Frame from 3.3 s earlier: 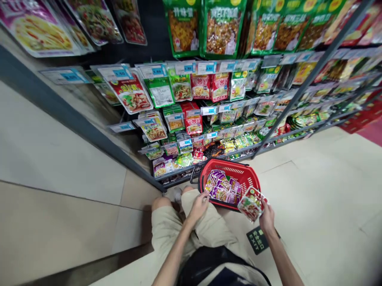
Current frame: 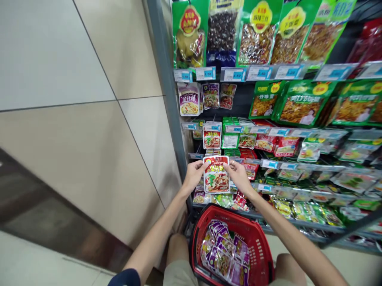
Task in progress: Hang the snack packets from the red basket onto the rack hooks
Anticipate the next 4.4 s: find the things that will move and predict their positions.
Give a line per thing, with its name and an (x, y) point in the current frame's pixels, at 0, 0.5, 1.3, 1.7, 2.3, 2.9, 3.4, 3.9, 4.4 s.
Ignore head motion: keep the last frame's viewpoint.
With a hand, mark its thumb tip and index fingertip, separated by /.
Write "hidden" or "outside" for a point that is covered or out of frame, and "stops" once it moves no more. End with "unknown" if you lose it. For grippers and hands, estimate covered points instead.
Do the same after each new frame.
red snack packet: (217, 175) (212, 147) (213, 138) stops
left hand: (210, 162)/(211, 166) (209, 134)/(208, 136) (208, 130)/(208, 129) (203, 135)/(202, 135) (204, 128)/(203, 132) (199, 263)/(201, 265) (195, 222)/(195, 229) (193, 229)/(189, 235) (194, 226)/(192, 233)
right hand: (223, 164)/(222, 166) (215, 135)/(214, 138) (217, 129)/(218, 129) (221, 138)/(222, 137) (221, 130)/(221, 134) (257, 285)/outside (239, 278)/(240, 281) (226, 261)/(226, 255) (225, 241)/(225, 245)

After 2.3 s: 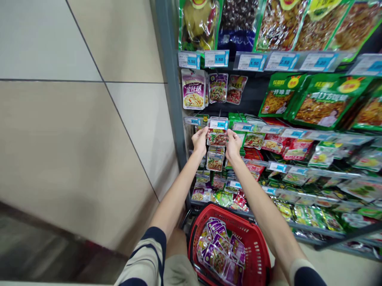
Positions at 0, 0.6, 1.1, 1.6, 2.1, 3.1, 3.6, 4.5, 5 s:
purple snack packet: hidden hidden hidden hidden (223, 245) outside (234, 285) (225, 119) (214, 91)
left hand: (209, 125)/(207, 129) (196, 267)/(199, 269) (194, 223)/(193, 230) (191, 230)/(187, 237) (192, 227)/(189, 234) outside (227, 278)/outside (214, 112)/(215, 116) (204, 81)/(206, 84)
right hand: (229, 128)/(228, 132) outside (236, 280)/(237, 283) (223, 261)/(223, 255) (223, 243)/(223, 246) outside (244, 283)/(240, 280) (236, 113)/(232, 122) (222, 79)/(220, 88)

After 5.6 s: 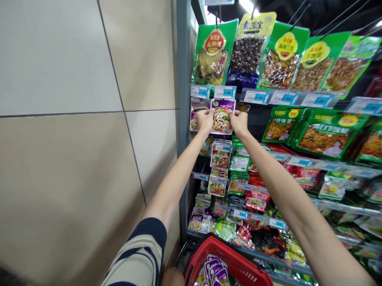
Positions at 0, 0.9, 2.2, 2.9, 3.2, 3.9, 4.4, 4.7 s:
purple snack packet: hidden hidden hidden hidden hidden (230, 284) (227, 153) (221, 120)
left hand: (214, 109)/(215, 113) (211, 126)/(214, 129) unknown
right hand: (229, 110)/(228, 114) (231, 112)/(232, 114) (239, 92)/(233, 102) outside unknown

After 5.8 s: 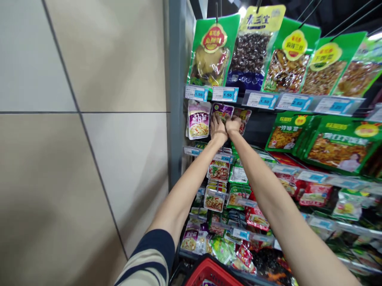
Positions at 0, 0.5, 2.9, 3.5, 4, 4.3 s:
purple snack packet: hidden hidden outside (223, 262) (223, 128) (222, 120)
left hand: (228, 127)/(222, 113) (226, 131)/(223, 119) (179, 284)/outside (215, 227)/(214, 236) (219, 111)/(217, 116) (218, 100)/(215, 106)

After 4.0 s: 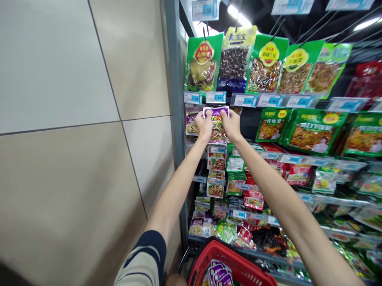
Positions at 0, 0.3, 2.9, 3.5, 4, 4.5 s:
purple snack packet: hidden hidden hidden hidden (229, 267) (223, 155)
left hand: (212, 111)/(211, 115) (211, 102)/(209, 107) (198, 262)/(197, 280) (190, 260)/(190, 274) (211, 257)/(211, 260) (217, 140)/(216, 145)
right hand: (221, 111)/(221, 115) (221, 102)/(220, 108) unknown

